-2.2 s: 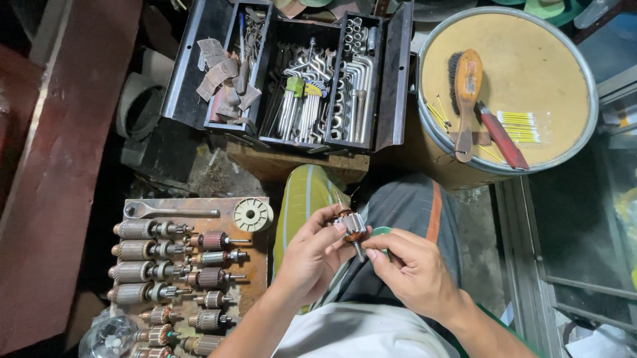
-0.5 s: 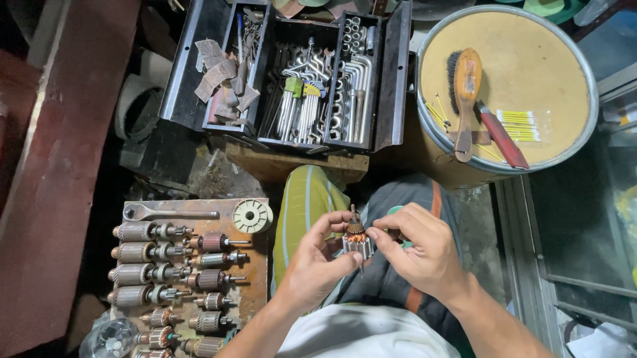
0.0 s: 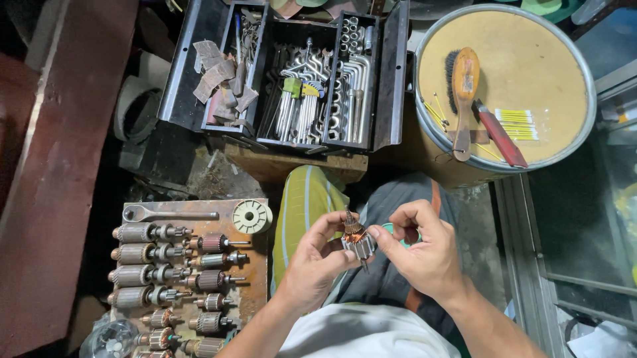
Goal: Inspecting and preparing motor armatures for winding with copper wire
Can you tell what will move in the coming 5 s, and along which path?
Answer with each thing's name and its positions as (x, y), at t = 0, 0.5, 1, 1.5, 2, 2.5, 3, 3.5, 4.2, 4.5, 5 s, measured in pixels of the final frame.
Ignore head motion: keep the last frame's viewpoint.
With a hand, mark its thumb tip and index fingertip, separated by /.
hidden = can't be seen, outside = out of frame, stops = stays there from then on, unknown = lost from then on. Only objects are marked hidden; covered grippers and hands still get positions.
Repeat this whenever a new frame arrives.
copper-wound motor armature: (357, 242) (357, 243) (354, 244) (350, 237) (344, 230) (339, 223) (337, 220) (338, 218) (305, 190) (303, 179) (283, 163)
green plastic wire spool: (392, 233) (392, 233) (392, 233) (392, 233) (390, 251) (389, 269) (391, 282) (402, 292) (362, 293) (360, 282) (381, 247)
left hand: (350, 257)/(350, 217) (343, 258)/(356, 221) (338, 257)/(354, 224) (333, 247)/(343, 211) (330, 243)/(337, 205) (323, 231)/(334, 198) (320, 226)/(331, 196) (321, 221)/(330, 190) (288, 197)/(294, 168) (287, 188)/(292, 156) (266, 173)/(270, 145)
right hand: (377, 232)/(395, 224) (379, 236)/(385, 226) (380, 238)/(382, 235) (380, 245)/(371, 235) (378, 248)/(371, 239) (376, 247)/(366, 235) (374, 248)/(365, 237) (377, 254)/(366, 237) (380, 291)/(347, 258) (377, 292)/(343, 255) (388, 270)/(378, 242)

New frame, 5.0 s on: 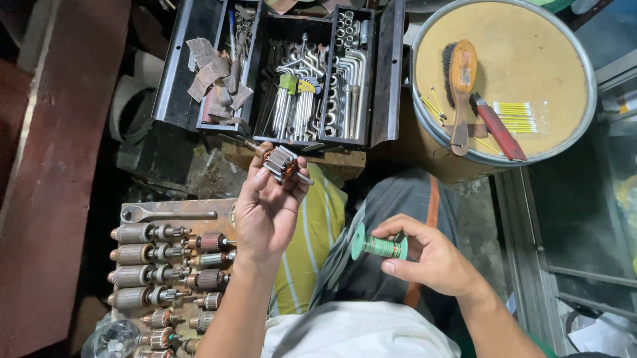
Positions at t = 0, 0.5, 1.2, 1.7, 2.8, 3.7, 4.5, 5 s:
copper-wound motor armature: (281, 163) (288, 162) (279, 166) (293, 182) (269, 153) (222, 160) (329, 202) (334, 207)
green plastic wire spool: (380, 246) (378, 238) (386, 208) (391, 199) (379, 216) (388, 200) (364, 203) (364, 203)
left hand: (264, 173)/(267, 145) (273, 173)/(275, 143) (262, 174)/(263, 148) (274, 193)/(281, 159) (250, 160)/(255, 127) (204, 176)/(204, 127) (309, 207)/(323, 176) (315, 210)/(334, 187)
right hand: (388, 268)/(378, 241) (385, 265)/(379, 236) (414, 206)/(399, 209) (420, 194)/(401, 208) (387, 222)/(389, 212) (390, 206)/(397, 204) (377, 252)/(365, 242) (375, 258)/(364, 244)

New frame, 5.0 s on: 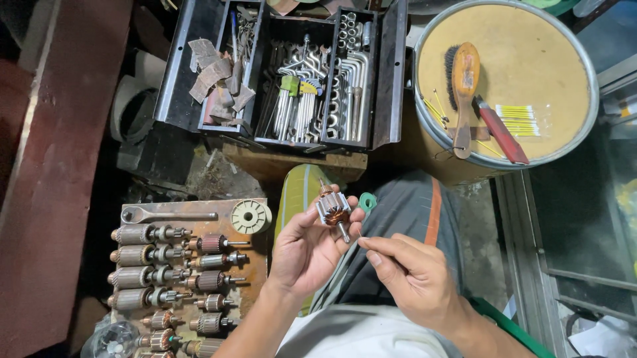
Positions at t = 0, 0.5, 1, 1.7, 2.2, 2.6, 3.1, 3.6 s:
copper-wound motor armature: (333, 208) (344, 211) (350, 228) (355, 234) (356, 237) (359, 238) (359, 237) (355, 234)
left hand: (314, 210)/(333, 187) (326, 212)/(340, 192) (340, 221)/(342, 213) (349, 228)/(349, 217) (360, 248)/(350, 211) (365, 262)/(353, 217) (361, 259)/(353, 215) (357, 253)/(353, 212)
right hand: (374, 259)/(363, 245) (377, 256)/(369, 246) (384, 242)/(371, 231) (376, 228)/(375, 222) (375, 228)/(377, 222) (376, 228)/(382, 225) (377, 229)/(386, 229) (373, 231)/(381, 233)

